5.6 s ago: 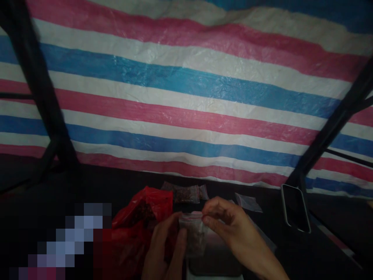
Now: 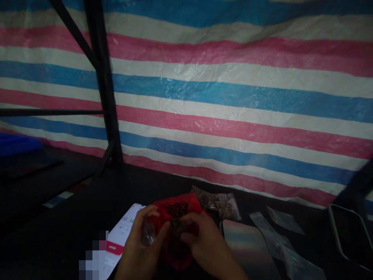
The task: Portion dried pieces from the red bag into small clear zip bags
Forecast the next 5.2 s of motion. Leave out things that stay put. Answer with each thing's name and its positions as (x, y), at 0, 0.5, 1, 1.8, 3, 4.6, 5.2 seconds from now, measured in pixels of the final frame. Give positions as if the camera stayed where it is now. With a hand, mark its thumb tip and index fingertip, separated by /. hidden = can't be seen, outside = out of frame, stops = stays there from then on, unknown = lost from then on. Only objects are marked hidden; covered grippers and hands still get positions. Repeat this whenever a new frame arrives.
small clear zip bag: (149, 233) (132, 236) (188, 237) (191, 233) (142, 252) (149, 222) (155, 242)
small clear plastic scoop cup: (182, 229) hidden hidden hidden (203, 216) hidden hidden
left hand: (169, 218)/(158, 212) (148, 220)/(130, 209) (196, 235)/(194, 222) (199, 234)/(196, 213) (160, 231)/(143, 225) (165, 219)/(157, 215) (171, 239)/(157, 232)
right hand: (187, 239)/(178, 226) (194, 245)/(185, 235) (214, 253)/(201, 245) (208, 234)/(181, 224) (214, 229)/(199, 210) (205, 241)/(188, 226) (198, 249)/(180, 236)

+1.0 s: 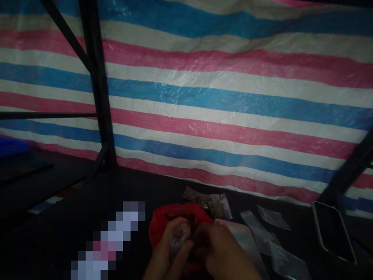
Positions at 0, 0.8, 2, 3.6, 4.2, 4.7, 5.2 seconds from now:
small clear zip bag: (180, 236) (183, 233) (134, 253) (142, 223) (147, 243) (146, 234) (156, 237)
small clear plastic scoop cup: hidden hidden (195, 217) hidden hidden (185, 234) (191, 232)
left hand: (187, 234)/(186, 222) (190, 234)/(189, 213) (152, 232)/(136, 226) (157, 220)/(149, 217) (163, 239)/(150, 233) (161, 226)/(155, 226) (161, 226)/(156, 209)
right hand: (205, 252)/(193, 244) (198, 232)/(173, 223) (206, 229)/(192, 210) (197, 240)/(180, 227) (190, 249)/(173, 236) (189, 244)/(175, 231) (198, 237)/(182, 226)

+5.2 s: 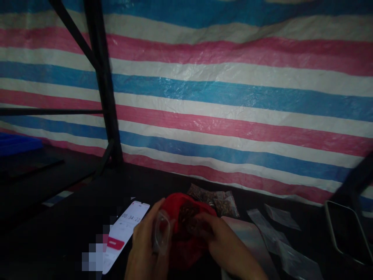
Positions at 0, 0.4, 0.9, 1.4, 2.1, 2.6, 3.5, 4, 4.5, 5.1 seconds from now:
small clear zip bag: (161, 232) (178, 227) (188, 228) (187, 228) (168, 214) (150, 230) (160, 224) (173, 230) (178, 229) (177, 228)
small clear plastic scoop cup: (196, 228) (205, 233) (196, 219) (193, 218) (194, 212) (190, 235) (189, 232) (192, 223) (187, 220) (183, 217)
left hand: (167, 221)/(161, 204) (188, 221)/(182, 208) (192, 230)/(190, 210) (192, 228)/(188, 205) (176, 213)/(175, 202) (166, 235)/(153, 214) (177, 227)/(164, 207) (184, 224)/(181, 214) (185, 223)/(184, 217) (183, 223)/(182, 215)
right hand: (203, 233)/(188, 222) (216, 239)/(197, 227) (207, 228)/(186, 217) (202, 225)/(179, 217) (203, 218)/(191, 206) (204, 243)/(187, 230) (198, 247)/(182, 237) (200, 236)/(187, 219) (194, 229)/(177, 223) (195, 223)/(173, 215)

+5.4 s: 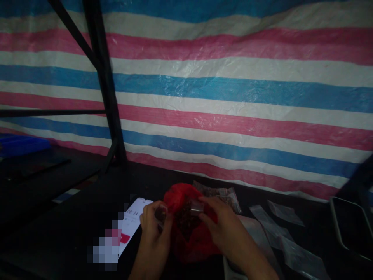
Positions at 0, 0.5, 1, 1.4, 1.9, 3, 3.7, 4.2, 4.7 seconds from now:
small clear zip bag: (160, 218) (174, 222) (209, 210) (214, 208) (250, 202) (225, 204) (206, 212) (163, 209) (171, 218)
small clear plastic scoop cup: (196, 208) (196, 212) (196, 215) (195, 217) (195, 217) (195, 217) hidden hidden hidden
left hand: (168, 211)/(164, 208) (181, 198)/(179, 194) (151, 183)/(149, 177) (151, 187)/(150, 180) (182, 202)/(193, 202) (191, 239)/(196, 231) (204, 214)/(210, 206) (167, 199)/(175, 202) (172, 225)/(173, 214)
right hand: (203, 214)/(195, 198) (175, 218)/(172, 210) (211, 202)/(207, 206) (216, 201)/(212, 204) (253, 196)/(249, 199) (227, 198)/(223, 199) (206, 204)/(202, 208) (191, 209)/(184, 203) (198, 225)/(180, 214)

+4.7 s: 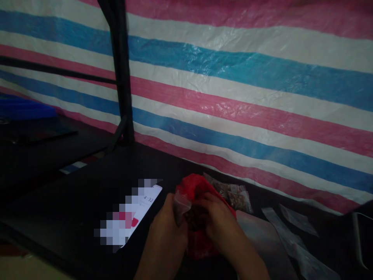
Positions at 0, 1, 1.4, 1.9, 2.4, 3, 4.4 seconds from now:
small clear zip bag: (181, 208) (187, 217) (187, 215) (176, 209) (174, 210) (181, 212) (173, 208)
small clear plastic scoop cup: hidden (195, 208) (195, 202) (205, 201) (197, 201) (188, 204) hidden
left hand: (182, 215)/(184, 204) (193, 211)/(194, 202) (193, 208)/(193, 198) (184, 206)/(185, 193) (187, 206)/(185, 193) (189, 203)/(189, 203) (178, 200)/(172, 191)
right hand: (208, 219)/(189, 205) (206, 213)/(191, 199) (205, 211)/(190, 189) (213, 211)/(199, 199) (204, 210)/(197, 198) (199, 204)/(178, 201) (189, 229)/(186, 214)

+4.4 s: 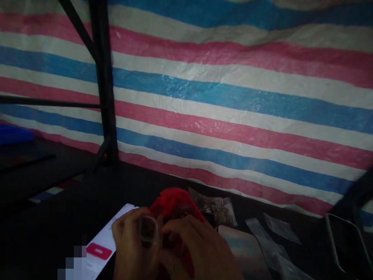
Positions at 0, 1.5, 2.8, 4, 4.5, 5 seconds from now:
small clear zip bag: (148, 232) (244, 267) (246, 269) (192, 243) (187, 244) (185, 243)
left hand: (153, 222)/(147, 213) (190, 245)/(194, 229) (180, 227)/(186, 226) (184, 240)/(194, 239) unknown
right hand: (161, 255)/(158, 238) (249, 245)/(244, 233) (265, 240)/(259, 243) (192, 211)/(190, 204) (183, 215)/(179, 209) (183, 215)/(177, 212)

